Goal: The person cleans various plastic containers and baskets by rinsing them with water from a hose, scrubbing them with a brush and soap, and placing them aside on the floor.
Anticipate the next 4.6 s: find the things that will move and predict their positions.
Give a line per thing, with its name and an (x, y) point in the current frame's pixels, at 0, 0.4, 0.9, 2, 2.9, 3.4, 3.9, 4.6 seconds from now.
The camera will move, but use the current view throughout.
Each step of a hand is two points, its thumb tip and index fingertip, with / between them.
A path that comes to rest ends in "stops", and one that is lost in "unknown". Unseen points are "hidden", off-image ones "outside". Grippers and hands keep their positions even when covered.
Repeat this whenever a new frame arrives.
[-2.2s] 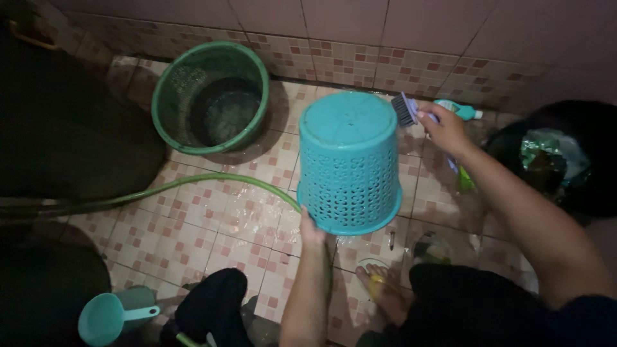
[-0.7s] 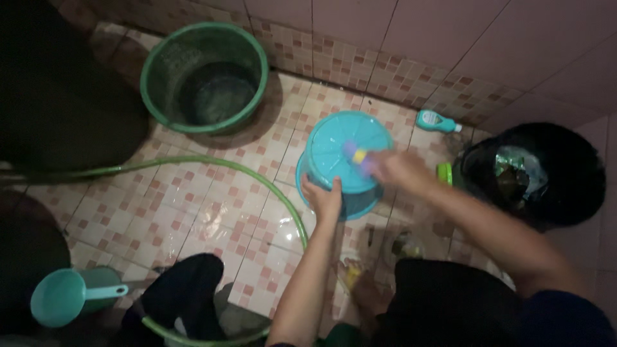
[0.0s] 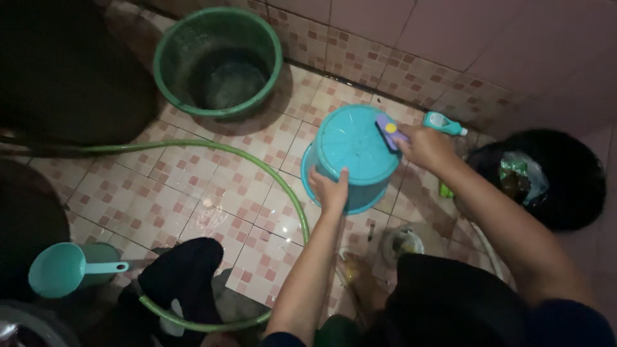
turquoise perforated plastic basket: (351, 158) (356, 156) (358, 151) (345, 160) (360, 159) (370, 160) stops
purple scrub brush with yellow dot: (395, 131) (368, 166) (369, 162) (325, 150) (326, 140) (357, 140) (375, 106) (360, 102)
left hand: (346, 171)/(311, 167) (357, 201)/(325, 176) (359, 197)/(323, 180) (373, 175)/(337, 193) (376, 179)/(345, 191) (382, 176)/(348, 187) stops
right hand: (395, 141)/(395, 128) (373, 175)/(368, 162) (373, 170)/(368, 156) (331, 157)/(329, 148) (330, 148)/(332, 140) (365, 151)/(366, 141) (375, 114)/(380, 108) (360, 115)/(369, 112)

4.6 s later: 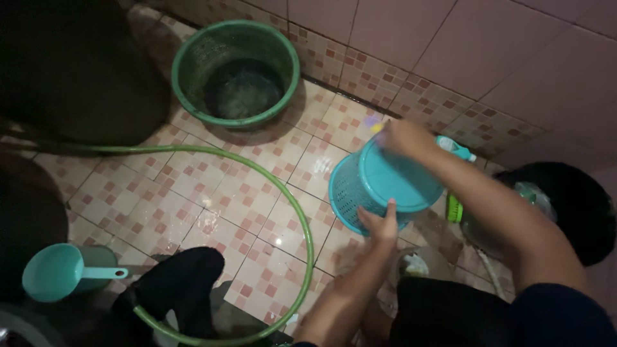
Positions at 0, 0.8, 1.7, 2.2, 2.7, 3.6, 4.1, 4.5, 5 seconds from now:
turquoise perforated plastic basket: (386, 185) (390, 184) (392, 179) (388, 180) (388, 179) (363, 179) (352, 185) stops
purple scrub brush with yellow dot: (379, 128) (413, 158) (427, 198) (445, 182) (460, 173) (426, 190) (408, 207) (422, 182) (402, 206)
left hand: (393, 202)/(358, 207) (369, 192)/(342, 195) (372, 183)/(353, 170) (369, 182)/(350, 169) (367, 181)/(349, 168) (331, 165)/(325, 152) (322, 154)/(324, 143) (326, 153)/(328, 143) (328, 152)/(334, 141)
right hand: (378, 141)/(387, 138) (417, 170)/(416, 161) (425, 208)/(426, 206) (444, 191)/(448, 189) (454, 189)/(458, 188) (427, 198)/(426, 191) (413, 207)/(413, 206) (418, 194)/(415, 190) (407, 210)/(410, 196)

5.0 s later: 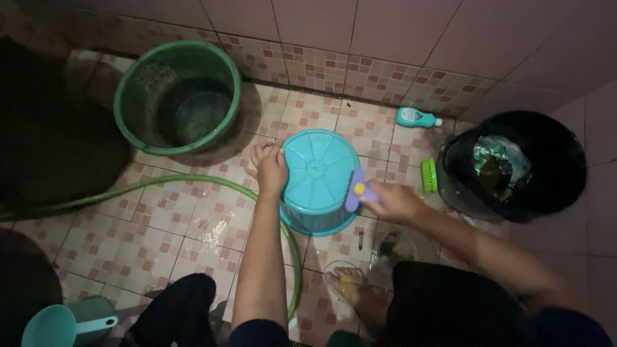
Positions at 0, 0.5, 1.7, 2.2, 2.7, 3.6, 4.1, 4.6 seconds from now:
turquoise perforated plastic basket: (320, 180) (321, 181) (323, 179) (323, 183) (325, 181) (311, 163) stops
purple scrub brush with yellow dot: (362, 191) (372, 162) (370, 161) (359, 135) (368, 149) (244, 233) (233, 248) (222, 240)
green water hose: (231, 185) (231, 185) (231, 185) (231, 185) (231, 185) (231, 185) (185, 190) (185, 195)
left hand: (282, 154)/(286, 142) (281, 152)/(283, 141) (283, 152)/(285, 141) (284, 156)/(286, 146) (285, 153)/(286, 144) (227, 313)/(213, 314) outside (225, 308)/(217, 303)
right hand: (367, 194)/(367, 179) (370, 179)/(366, 171) (368, 171)/(371, 160) (348, 144)/(361, 135) (364, 161)/(373, 151) (242, 242)/(237, 223) (229, 281)/(220, 273) (206, 234)/(208, 236)

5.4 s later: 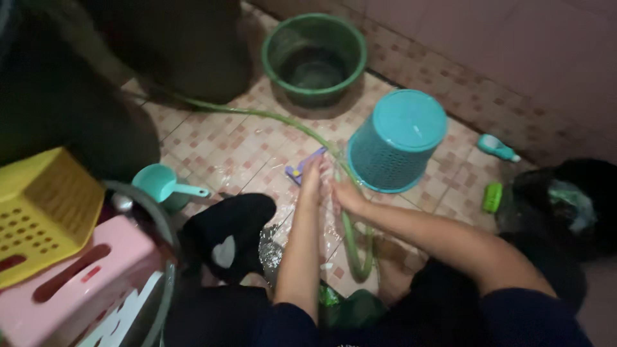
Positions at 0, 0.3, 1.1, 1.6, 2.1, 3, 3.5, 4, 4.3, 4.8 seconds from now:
green water hose: (294, 123) (296, 124) (298, 123) (303, 128) (304, 129) (303, 122) (300, 129) stops
left hand: (317, 156)/(314, 154) (365, 152)/(374, 152) (351, 163)/(354, 164) (358, 168)/(360, 170) (367, 175)/(376, 187) (390, 187)/(390, 195) (339, 186)/(335, 197) (342, 195)/(337, 205) (353, 205)/(348, 218) (356, 207)/(353, 219)
right hand: (331, 178)/(331, 189) (385, 164)/(376, 182) (401, 148)/(398, 166) (447, 131)/(437, 146) (383, 170)/(375, 184) (402, 153)/(396, 155) (395, 189)/(392, 192) (398, 196)/(396, 192) (402, 194)/(401, 195) (392, 197)/(393, 196)

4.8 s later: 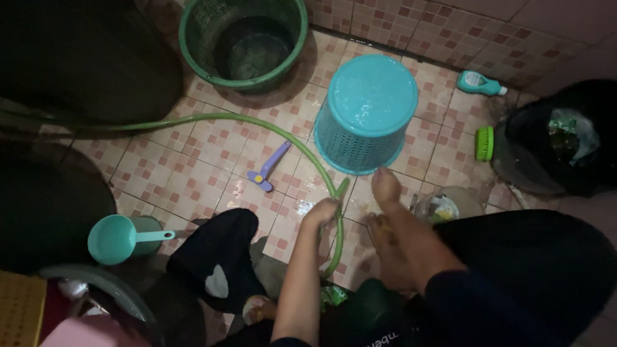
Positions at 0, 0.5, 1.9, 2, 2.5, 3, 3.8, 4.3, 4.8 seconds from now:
turquoise perforated plastic basket: (366, 113) (366, 113) (366, 113) (366, 113) (363, 117) (356, 109) (395, 64) (421, 56) (421, 56)
green water hose: (260, 122) (266, 129) (268, 130) (268, 131) (271, 129) (261, 127) (257, 124) (256, 129) (276, 131)
left hand: (339, 200)/(339, 213) (340, 205)/(342, 215) (351, 206)/(350, 211) (351, 206)/(351, 211) (292, 188)/(298, 198) (286, 181)/(291, 190) (280, 171)/(285, 183) (311, 185)/(315, 191) (333, 195)/(332, 205)
right hand: (375, 176)/(375, 174) (347, 180)/(344, 181) (377, 176)/(377, 178) (372, 175)/(370, 179) (370, 176)/(368, 172) (350, 176)/(349, 175) (418, 99)/(412, 100) (348, 128)/(344, 131) (353, 152)/(347, 156)

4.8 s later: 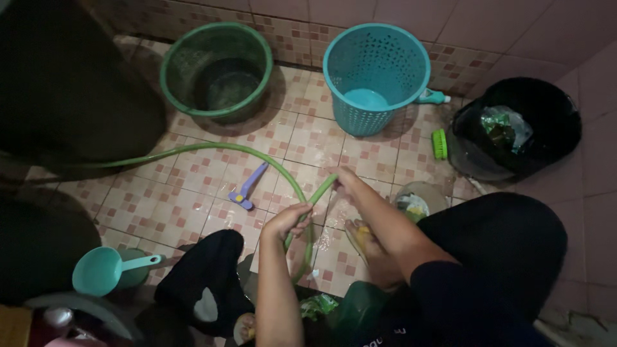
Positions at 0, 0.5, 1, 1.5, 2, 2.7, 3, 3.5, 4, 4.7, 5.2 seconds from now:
green water hose: (251, 151) (258, 150) (268, 138) stops
left hand: (309, 205)/(309, 215) (318, 175)/(322, 181) (343, 187)/(342, 193) (343, 187)/(341, 194) (344, 196)/(339, 205) (335, 198)/(333, 204) stops
right hand: (326, 167)/(321, 171) (312, 151)/(308, 157) (371, 116)/(366, 121) (374, 117)/(369, 122) (373, 123)/(378, 120) (377, 126)/(379, 126) (378, 127)/(380, 126) (380, 129)/(382, 128) (376, 126)/(377, 124) (377, 126)/(376, 125) (372, 125)/(372, 125)

